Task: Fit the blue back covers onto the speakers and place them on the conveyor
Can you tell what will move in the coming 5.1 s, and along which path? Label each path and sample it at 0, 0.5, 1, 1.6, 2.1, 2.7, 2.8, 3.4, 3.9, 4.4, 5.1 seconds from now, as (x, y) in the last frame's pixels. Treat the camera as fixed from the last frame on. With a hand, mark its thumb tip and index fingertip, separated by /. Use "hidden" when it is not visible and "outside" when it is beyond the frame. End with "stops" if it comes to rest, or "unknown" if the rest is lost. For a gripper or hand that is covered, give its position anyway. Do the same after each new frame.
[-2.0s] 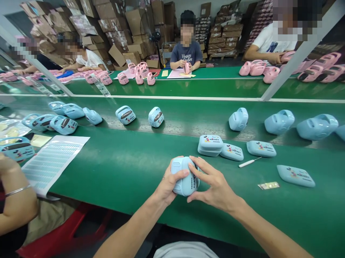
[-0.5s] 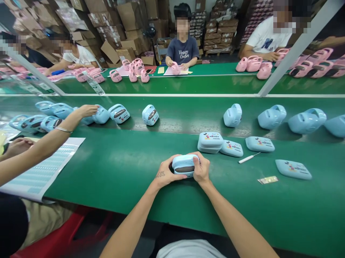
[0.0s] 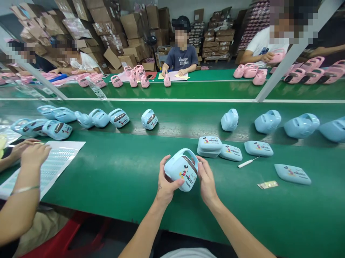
blue speaker with Mickey cover: (182, 170) (189, 173) (191, 174) (190, 175) (188, 169) (181, 164) (180, 165) (178, 164) (181, 167) (182, 166) (186, 168)
left hand: (185, 183)/(170, 158) (195, 194)/(182, 161) (198, 190)/(186, 163) (181, 178)/(184, 160) (178, 170)/(181, 161) (189, 174)/(174, 154) (187, 172)/(175, 155) (168, 162)/(169, 156) (167, 160)/(175, 158) (165, 158)/(176, 160) (192, 176)/(178, 158)
right hand: (199, 162)/(194, 159) (196, 179)/(196, 155) (201, 172)/(202, 160) (202, 176)/(202, 156) (200, 176)/(201, 154) (189, 155)/(186, 159) (187, 155)/(186, 159) (189, 159)/(187, 152) (191, 162)/(186, 158) (191, 156)/(187, 160) (205, 154)/(190, 162)

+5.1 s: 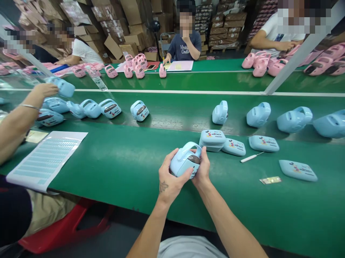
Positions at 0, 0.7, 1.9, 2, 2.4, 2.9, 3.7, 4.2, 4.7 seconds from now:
blue speaker with Mickey cover: (185, 161) (190, 162) (184, 158) (182, 158) (178, 157) (181, 160) (179, 160) (179, 162) (161, 114)
left hand: (191, 168)/(178, 150) (193, 171)/(182, 150) (185, 162)/(181, 148) (181, 156)/(179, 148) (178, 155)/(176, 150) (166, 151)/(177, 148) (164, 152)/(178, 154) (179, 173)/(173, 153) (166, 120)/(155, 115)

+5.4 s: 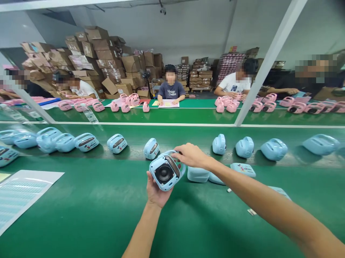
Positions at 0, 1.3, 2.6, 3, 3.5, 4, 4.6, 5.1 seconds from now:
blue speaker with handle: (167, 171) (166, 190) (178, 205) (177, 208) (176, 208) (176, 193) (175, 199) (181, 198)
blue Mickey back cover: (198, 171) (175, 188) (189, 204) (188, 207) (185, 207) (176, 201) (176, 212) (184, 210)
left hand: (147, 169)/(162, 160) (168, 190)/(161, 177) (182, 202)/(175, 184) (182, 203)/(173, 187) (178, 198)/(174, 189) (173, 211)/(166, 183) (176, 214)/(170, 191) (186, 216)/(175, 190)
right hand: (173, 152)/(175, 153) (170, 205)/(172, 177) (186, 236)/(181, 190) (185, 238)/(180, 193) (180, 234)/(176, 191) (182, 205)/(182, 186) (178, 212)/(180, 188) (196, 184)/(186, 188)

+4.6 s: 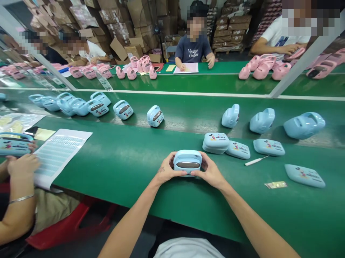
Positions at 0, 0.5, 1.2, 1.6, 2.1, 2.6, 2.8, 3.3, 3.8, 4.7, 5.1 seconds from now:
blue speaker with handle: (187, 163) (193, 163) (186, 168) (185, 167) (178, 154) (172, 127) (172, 123) (166, 116) stops
blue speaker with handle: (230, 116) (230, 116) (230, 116) (230, 116) (230, 116) (230, 116) (223, 106) (248, 75) (189, 149) (183, 153) (186, 162)
blue Mickey back cover: (188, 173) (196, 172) (186, 178) (186, 177) (180, 159) (175, 127) (176, 124) (170, 119) stops
blue Mickey back cover: (216, 140) (216, 140) (216, 140) (216, 140) (216, 140) (216, 140) (216, 140) (216, 140) (214, 136) (191, 155) (191, 160)
left hand: (187, 175)/(182, 156) (197, 177)/(187, 155) (169, 157)/(184, 159) (170, 156)/(184, 159) (176, 154)/(175, 150) (170, 121)/(171, 125) (172, 118)/(169, 121) (170, 114)/(159, 111) (167, 152)/(175, 141) (191, 161)/(175, 144) (187, 158)/(181, 147)
right hand: (190, 174)/(192, 154) (210, 152)/(198, 155) (198, 158)/(187, 160) (199, 158)/(188, 160) (208, 145)/(199, 147) (232, 118)/(223, 109) (230, 114)/(219, 109) (222, 95)/(222, 93) (213, 138)/(208, 122) (190, 167)/(190, 147) (189, 185)/(188, 150)

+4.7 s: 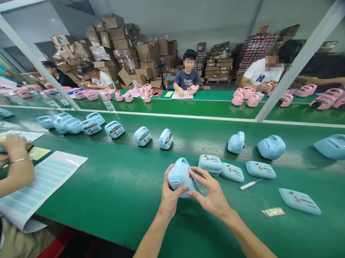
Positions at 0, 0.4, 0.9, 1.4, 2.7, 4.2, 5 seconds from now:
blue speaker with handle: (180, 178) (182, 186) (185, 194) (184, 194) (181, 193) (172, 136) (168, 138)
blue speaker with handle: (236, 143) (236, 143) (236, 143) (236, 143) (236, 143) (223, 141) (177, 174)
blue Mickey back cover: (188, 178) (189, 185) (195, 194) (194, 194) (182, 202) (175, 139) (172, 141)
left hand: (188, 185)/(173, 166) (184, 182)/(179, 170) (190, 190)/(182, 175) (189, 188)/(181, 174) (181, 204)/(178, 180) (177, 140)/(167, 135) (161, 166)/(174, 166)
right hand: (187, 191)/(187, 171) (186, 213)/(185, 173) (192, 217)/(187, 182) (186, 219)/(184, 180) (189, 190)/(183, 177) (230, 139)/(222, 138) (207, 167)/(200, 151)

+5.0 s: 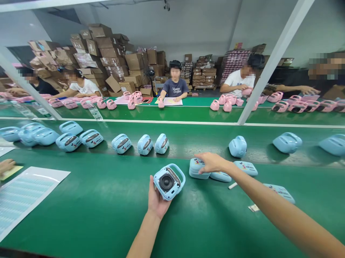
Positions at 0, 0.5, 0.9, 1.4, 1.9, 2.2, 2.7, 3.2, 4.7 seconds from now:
blue speaker with handle: (169, 181) (171, 182) (171, 185) (174, 186) (178, 193) (179, 197) (178, 202) (175, 200) (177, 199)
blue Mickey back cover: (199, 167) (189, 172) (179, 183) (178, 185) (185, 194) (188, 197) (187, 201) (184, 204) (177, 209)
left hand: (153, 174)/(167, 173) (165, 179)/(163, 172) (175, 186)/(167, 172) (173, 184)/(172, 175) (177, 191)/(176, 177) (183, 196)/(177, 178) (182, 195)/(177, 183) (178, 215)/(172, 181) (174, 214)/(172, 188)
right hand: (198, 171)/(191, 157) (187, 177)/(184, 161) (176, 199)/(175, 173) (183, 202)/(182, 175) (181, 220)/(176, 182) (185, 222)/(179, 186) (181, 233)/(177, 188) (182, 230)/(179, 194) (180, 209)/(180, 186)

